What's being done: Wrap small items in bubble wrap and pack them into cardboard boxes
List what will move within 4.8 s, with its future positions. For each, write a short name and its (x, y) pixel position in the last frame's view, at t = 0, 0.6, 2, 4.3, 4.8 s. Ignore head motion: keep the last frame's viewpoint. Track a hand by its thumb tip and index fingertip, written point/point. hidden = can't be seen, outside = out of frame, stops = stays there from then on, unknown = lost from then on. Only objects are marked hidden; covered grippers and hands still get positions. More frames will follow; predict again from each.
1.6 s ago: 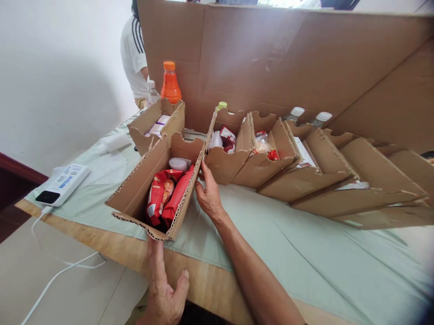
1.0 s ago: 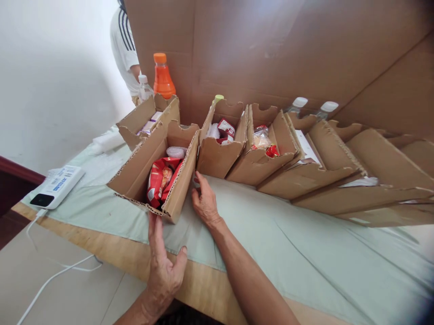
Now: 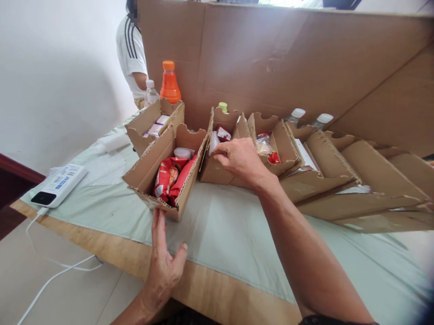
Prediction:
cardboard box of red snack packets: (168, 172) (187, 142) stops
cardboard box of tissue packs: (155, 126) (155, 126) (199, 227) (262, 194) (262, 194)
large bubble wrap sheet: (107, 168) (107, 168) (107, 168) (121, 172) (120, 175)
white power bank with cable: (60, 185) (60, 185) (60, 185) (60, 185) (79, 175)
left hand: (181, 240)/(163, 211) (197, 193)/(190, 169) (153, 257)/(145, 227) (127, 178)/(132, 177) (98, 179)/(85, 163)
right hand: (218, 154)/(213, 159) (218, 156)/(215, 157) (272, 249)/(273, 211) unknown

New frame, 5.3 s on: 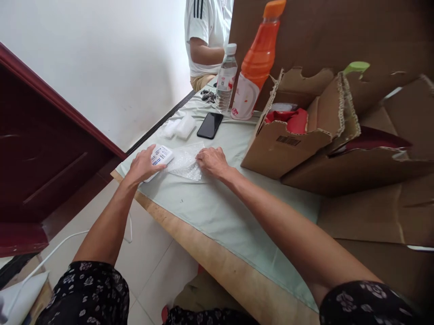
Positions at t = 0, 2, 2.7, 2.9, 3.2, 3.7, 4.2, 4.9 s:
large bubble wrap sheet: (188, 162) hidden outside outside outside outside outside outside
white power bank with cable: (155, 160) (161, 173) stops
left hand: (165, 165)/(154, 145) outside outside outside/(341, 302) outside outside outside (306, 306)/(293, 298)

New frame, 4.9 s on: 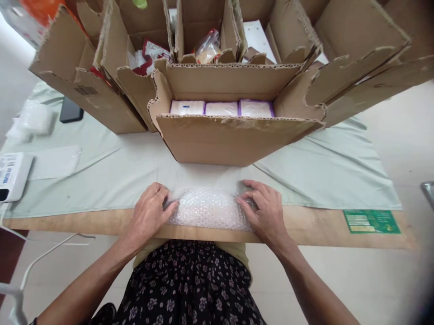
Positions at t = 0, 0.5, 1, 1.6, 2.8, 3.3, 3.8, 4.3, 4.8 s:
cardboard box of tissue packs: (227, 116) (227, 116) (227, 116) (227, 116) (227, 116) (227, 116) (227, 116) (222, 149) (218, 138)
large bubble wrap sheet: (207, 208) (210, 199) (211, 200) (212, 211) (226, 95) (228, 105) (235, 96) (223, 145) (211, 123)
left hand: (172, 200)/(168, 201) (181, 205)/(178, 182) (200, 221)/(196, 193) (174, 201)/(177, 188) (165, 96)/(175, 108) (177, 96)/(170, 106) (151, 91)/(154, 85) (166, 170)/(150, 143) (167, 175)/(123, 116)
right hand: (243, 197)/(244, 199) (237, 199)/(240, 176) (264, 216)/(266, 193) (256, 214)/(257, 213) (292, 104)/(268, 113) (283, 95)/(279, 102) (387, 77)/(361, 67) (274, 166)/(303, 118) (291, 164)/(302, 114)

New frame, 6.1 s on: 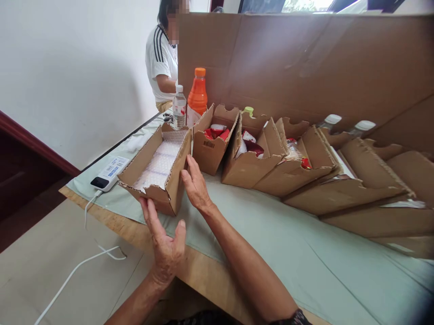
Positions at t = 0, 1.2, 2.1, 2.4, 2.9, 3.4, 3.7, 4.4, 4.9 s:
cardboard box of tissue packs: (159, 170) hidden (191, 136) stops
large bubble wrap sheet: (160, 163) hidden (196, 124) stops
white power bank with cable: (110, 172) (110, 172) (110, 172) (110, 172) (110, 172) (115, 169) (116, 167) (46, 167) (39, 171)
narrow bubble wrap strip: (139, 175) (139, 175) (139, 175) (139, 175) (139, 174) (145, 174) (143, 174) (96, 167) (115, 180)
right hand: (181, 169)/(183, 155) (224, 156)/(219, 155) (224, 153)/(219, 152) (227, 171)/(230, 155) (234, 213)/(229, 211) (189, 197)/(184, 195) (155, 174)/(157, 171) (117, 145)/(113, 146) (133, 151)/(131, 144)

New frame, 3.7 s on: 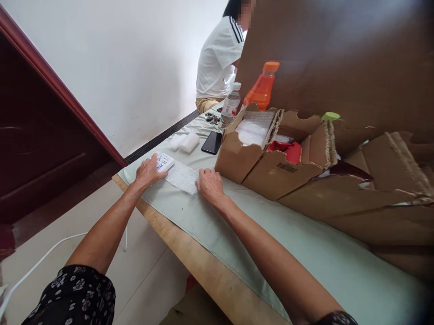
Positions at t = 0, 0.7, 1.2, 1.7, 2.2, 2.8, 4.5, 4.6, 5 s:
white power bank with cable: (159, 165) (107, 159) (102, 163) (137, 166) (151, 165) (154, 179) hidden hidden hidden
narrow bubble wrap strip: (183, 177) (149, 167) (158, 178) (155, 175) (164, 161) stops
left hand: (165, 172)/(157, 155) (119, 164)/(93, 144) (114, 170)/(89, 146) (144, 174)/(132, 152) (155, 173)/(146, 154) (215, 212)/(213, 191) outside outside outside
right hand: (197, 180)/(199, 177) (171, 147)/(166, 148) (179, 152)/(176, 145) (168, 170)/(171, 165) (182, 177)/(178, 173) (315, 299)/(306, 274) unknown

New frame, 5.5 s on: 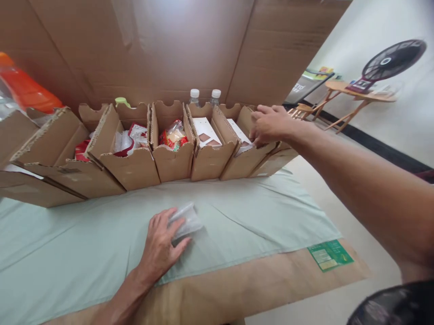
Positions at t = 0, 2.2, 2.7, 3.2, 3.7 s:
small bubble wrap piece: (184, 222) (176, 216) (177, 215) (172, 236) (166, 221)
small bubble wrap piece: (247, 146) (200, 235) (201, 234) (216, 270) (206, 250)
small bubble wrap piece: hidden hidden (203, 141) (184, 233) (189, 223)
left hand: (181, 231)/(183, 219) (171, 231)/(178, 228) (171, 230)/(175, 232) (185, 256)/(188, 252) (175, 240)/(185, 214)

